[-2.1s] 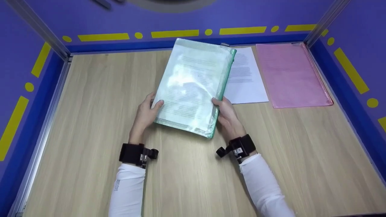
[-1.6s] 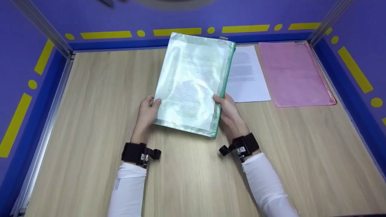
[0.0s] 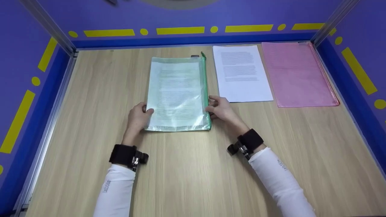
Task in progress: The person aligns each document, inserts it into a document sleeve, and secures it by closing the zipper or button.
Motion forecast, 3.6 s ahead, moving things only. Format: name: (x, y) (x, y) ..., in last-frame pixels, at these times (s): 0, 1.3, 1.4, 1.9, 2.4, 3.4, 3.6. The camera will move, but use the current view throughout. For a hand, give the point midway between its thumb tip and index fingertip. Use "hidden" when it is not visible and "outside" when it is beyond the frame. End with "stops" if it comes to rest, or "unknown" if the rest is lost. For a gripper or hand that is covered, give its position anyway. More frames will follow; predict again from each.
green zip document sleeve with papers: hidden (174, 92) (172, 91) (164, 91) (155, 91) (132, 89) (131, 89)

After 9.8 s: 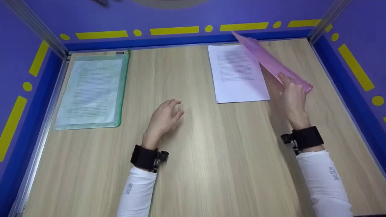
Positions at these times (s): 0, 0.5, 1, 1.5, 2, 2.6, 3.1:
pink zip document sleeve: (273, 63) (238, 72) (205, 92) (192, 103) (188, 110) (191, 110) hidden
left hand: (184, 109) (172, 107) (164, 105) (173, 110) (179, 114) (181, 113) unknown
right hand: (284, 84) (259, 89) (233, 105) (222, 115) (219, 129) (227, 103) (230, 85)

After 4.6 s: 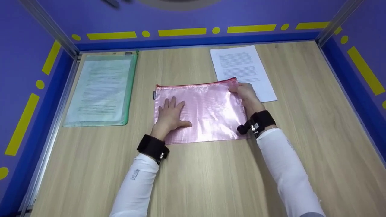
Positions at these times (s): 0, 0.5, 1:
left hand: (190, 115) (179, 105) (165, 98)

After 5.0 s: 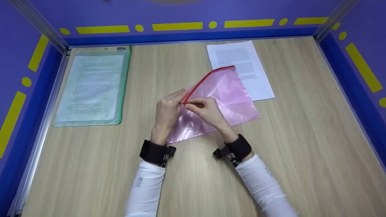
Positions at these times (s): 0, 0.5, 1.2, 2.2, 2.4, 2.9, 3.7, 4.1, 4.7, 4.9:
right hand: (187, 107) (188, 106) (194, 97) (199, 93) (201, 92) (206, 88) (216, 83) (221, 81) (228, 79) (230, 78)

